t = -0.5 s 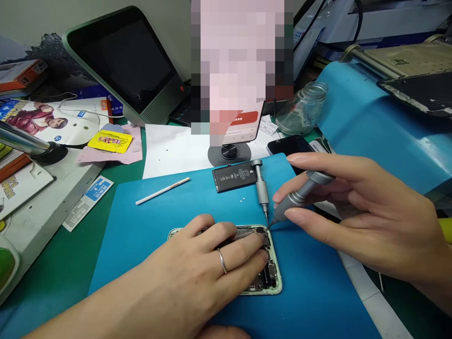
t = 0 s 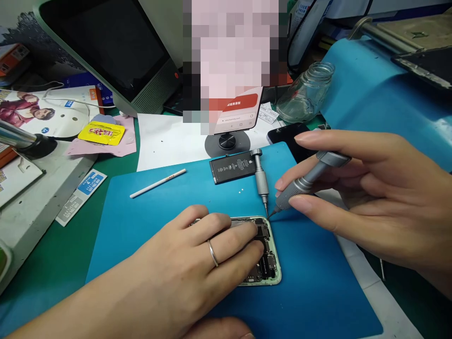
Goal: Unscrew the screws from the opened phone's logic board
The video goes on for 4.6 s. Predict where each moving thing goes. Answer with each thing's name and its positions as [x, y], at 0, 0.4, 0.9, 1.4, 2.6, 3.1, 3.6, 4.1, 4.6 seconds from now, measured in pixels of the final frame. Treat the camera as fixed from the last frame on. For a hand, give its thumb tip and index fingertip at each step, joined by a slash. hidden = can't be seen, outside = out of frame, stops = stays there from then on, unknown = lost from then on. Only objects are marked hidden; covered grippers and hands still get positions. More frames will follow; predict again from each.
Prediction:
gray precision screwdriver: [309, 181] [308, 180] [309, 179] [308, 179] [310, 181] [307, 182] [305, 183] [312, 206] [308, 208]
left hand: [258, 319]/[264, 250] [258, 308]/[262, 252] [262, 320]/[261, 247] [261, 320]/[261, 246] [267, 336]/[267, 243] [268, 330]/[266, 244] [265, 324]/[267, 245] [264, 328]/[265, 245] [266, 336]/[266, 244]
right hand: [290, 192]/[294, 132] [289, 192]/[290, 133] [290, 194]/[290, 136] [289, 195]/[287, 138] [288, 197]/[289, 141] [287, 196]/[281, 143] [282, 199]/[275, 142] unknown

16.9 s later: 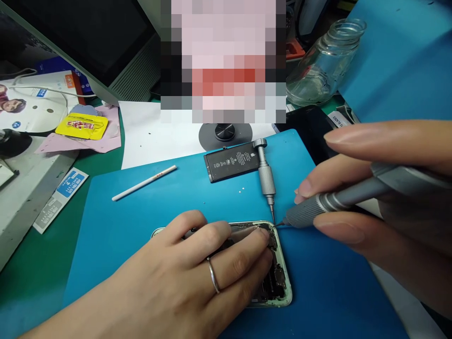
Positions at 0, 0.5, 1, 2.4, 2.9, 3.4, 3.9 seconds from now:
left hand: [244, 294]/[272, 256] [243, 294]/[272, 259] outside/[270, 262] [172, 189]/[171, 214] [226, 322]/[223, 221] [215, 296]/[225, 226] [221, 303]/[232, 220]

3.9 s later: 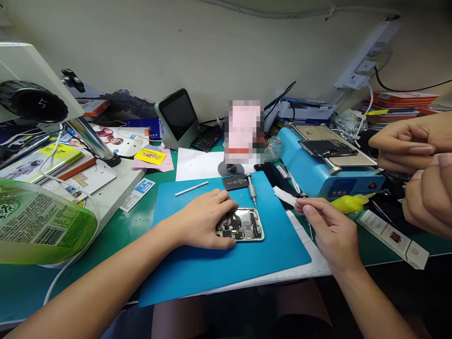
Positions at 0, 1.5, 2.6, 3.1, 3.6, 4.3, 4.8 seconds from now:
left hand: [234, 244]/[237, 209] [257, 268]/[256, 219] [256, 260]/[257, 226] [257, 260]/[257, 226] [257, 262]/[257, 222] [257, 260]/[258, 224] [222, 206]/[232, 197]
right hand: [304, 205]/[295, 203] [298, 205]/[290, 205] [297, 206]/[289, 204] [298, 207]/[290, 206] [297, 206]/[289, 205] [296, 207]/[288, 206] [260, 211]/[257, 214]

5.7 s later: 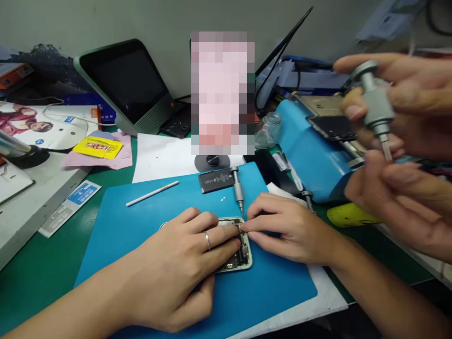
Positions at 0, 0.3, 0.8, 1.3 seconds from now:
left hand: [214, 276]/[241, 254] [209, 275]/[252, 254] [208, 273]/[247, 251] [216, 276]/[249, 250]
right hand: [247, 230]/[239, 234] [249, 240]/[243, 239] stops

